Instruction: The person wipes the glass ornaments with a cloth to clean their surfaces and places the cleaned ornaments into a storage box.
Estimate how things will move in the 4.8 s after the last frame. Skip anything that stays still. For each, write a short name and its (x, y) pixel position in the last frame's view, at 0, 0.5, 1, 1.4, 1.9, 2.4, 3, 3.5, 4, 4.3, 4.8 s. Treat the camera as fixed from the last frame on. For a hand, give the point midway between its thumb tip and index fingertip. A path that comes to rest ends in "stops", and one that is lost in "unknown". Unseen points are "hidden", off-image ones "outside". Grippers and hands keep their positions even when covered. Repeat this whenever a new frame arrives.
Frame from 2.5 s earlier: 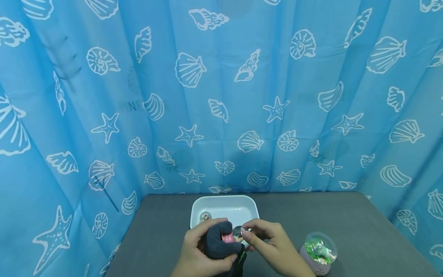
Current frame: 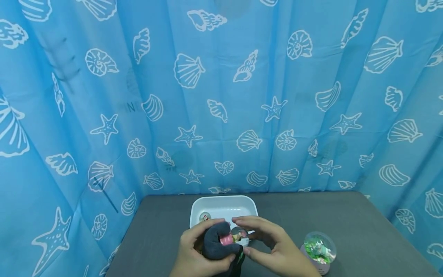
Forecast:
right hand: (248, 235) (246, 229) (248, 230) (249, 226) (248, 231) (249, 231) (253, 232) (253, 239) (251, 237) (251, 233) (249, 233)

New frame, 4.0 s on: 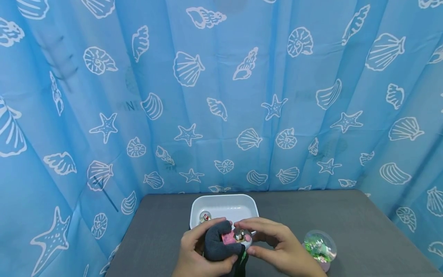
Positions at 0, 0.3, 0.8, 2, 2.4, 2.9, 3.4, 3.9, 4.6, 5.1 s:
small snow globe with pink base: (237, 238) (238, 237) (237, 239) (233, 236) (234, 237) (239, 241) (241, 242) (238, 239) (240, 238) (246, 235)
right hand: (251, 236) (250, 233) (249, 232) (247, 235) (247, 233) (254, 237) (250, 232) (249, 232) (251, 230) (259, 223)

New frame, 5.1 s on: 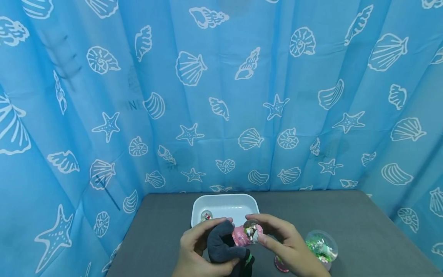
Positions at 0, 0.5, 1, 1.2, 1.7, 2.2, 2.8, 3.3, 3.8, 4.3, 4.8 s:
dark gray cleaning cloth: (225, 247) (220, 243) (195, 225) (190, 232) (190, 235) (182, 233) (178, 233) (178, 232) (178, 231) (181, 231) (197, 235)
small snow globe with pink base: (248, 235) (255, 226) (254, 224) (253, 224) (246, 222) (232, 220) (223, 214) (220, 217) stops
left hand: (234, 237) (219, 226) (179, 206) (176, 209) (172, 213) (167, 210) (161, 211) (159, 212) (161, 211) (168, 207) (191, 204)
right hand: (260, 223) (267, 216) (266, 215) (265, 216) (255, 219) (239, 215) (230, 209) (227, 212) (224, 214) (223, 215) (227, 211)

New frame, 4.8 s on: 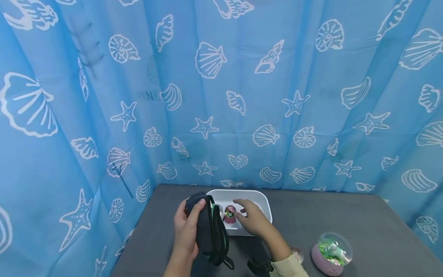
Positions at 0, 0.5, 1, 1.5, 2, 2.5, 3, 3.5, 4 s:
dark gray cleaning cloth: (210, 229) (219, 229) (229, 235) (231, 238) stops
left hand: (205, 198) (221, 204) (233, 213) (237, 216) (241, 218) stops
right hand: (239, 208) (256, 210) (279, 229) (291, 241) (296, 245) (295, 252) (292, 256) (294, 266) unknown

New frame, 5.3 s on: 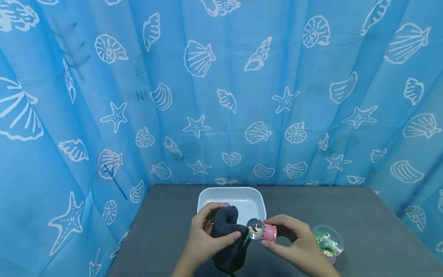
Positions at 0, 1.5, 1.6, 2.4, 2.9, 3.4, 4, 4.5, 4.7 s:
small snow globe with pink base: (261, 230) (247, 226) (247, 225) (249, 221) (249, 219) (248, 220) stops
right hand: (268, 232) (253, 227) (254, 226) (257, 218) (263, 212) (265, 216) (265, 224) (262, 222) (263, 220)

